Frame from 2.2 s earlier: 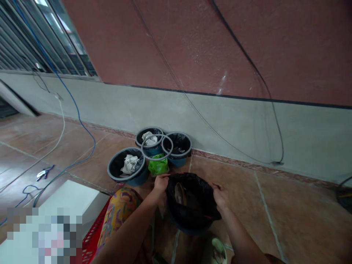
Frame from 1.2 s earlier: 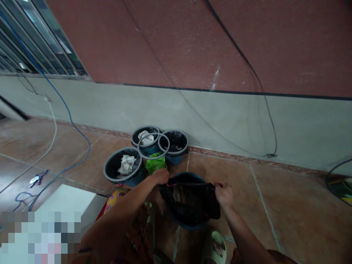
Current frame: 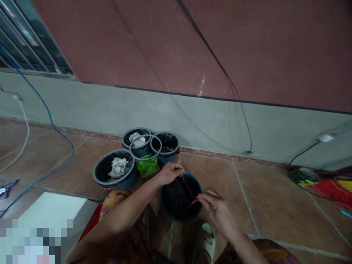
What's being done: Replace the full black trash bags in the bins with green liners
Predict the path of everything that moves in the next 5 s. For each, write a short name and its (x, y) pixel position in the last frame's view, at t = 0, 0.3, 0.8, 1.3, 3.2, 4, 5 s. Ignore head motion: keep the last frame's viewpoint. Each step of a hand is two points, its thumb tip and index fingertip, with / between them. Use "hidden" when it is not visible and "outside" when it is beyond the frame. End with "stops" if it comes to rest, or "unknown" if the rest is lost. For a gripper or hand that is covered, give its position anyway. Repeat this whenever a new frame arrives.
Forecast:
left hand: (185, 170)/(184, 176) (187, 174)/(186, 179) (189, 176)/(191, 180) (180, 186)/(179, 173) (196, 183)/(196, 189) (188, 180)/(190, 182) (188, 176)/(188, 178)
right hand: (201, 198)/(196, 202) (200, 192)/(197, 192) (190, 186)/(193, 177) unknown

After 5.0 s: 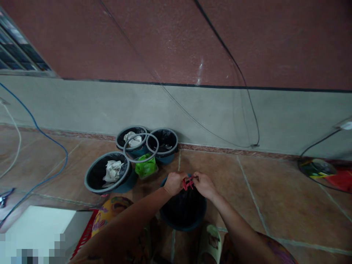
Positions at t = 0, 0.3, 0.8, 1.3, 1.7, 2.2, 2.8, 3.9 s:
left hand: (187, 180)/(187, 183) (184, 180)/(186, 182) (176, 182)/(175, 183) (179, 183)/(180, 187) (190, 187)/(189, 187) (190, 187)/(189, 191) (189, 186)/(187, 186) (187, 187)/(186, 188)

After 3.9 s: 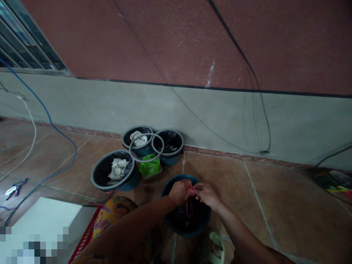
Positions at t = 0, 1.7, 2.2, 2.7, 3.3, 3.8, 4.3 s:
black trash bag with red drawstring: (187, 212) (186, 214) (185, 209) (184, 192) (205, 155) (194, 154) (187, 152)
left hand: (192, 190)/(190, 192) (181, 207)/(181, 197) (178, 195)/(177, 189) (178, 161)/(180, 161) (169, 152)/(171, 152) (171, 155)/(174, 154) (174, 158)/(177, 157)
right hand: (194, 191)/(192, 191) (194, 197)/(191, 199) (190, 190)/(188, 192) (212, 168)/(210, 165) (221, 135)/(223, 138) unknown

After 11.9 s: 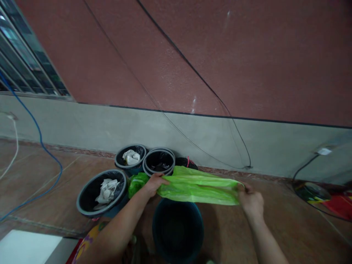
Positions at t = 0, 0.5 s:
green plastic liner: (199, 188) (195, 196)
left hand: (170, 184)/(170, 180) (160, 184)/(162, 184)

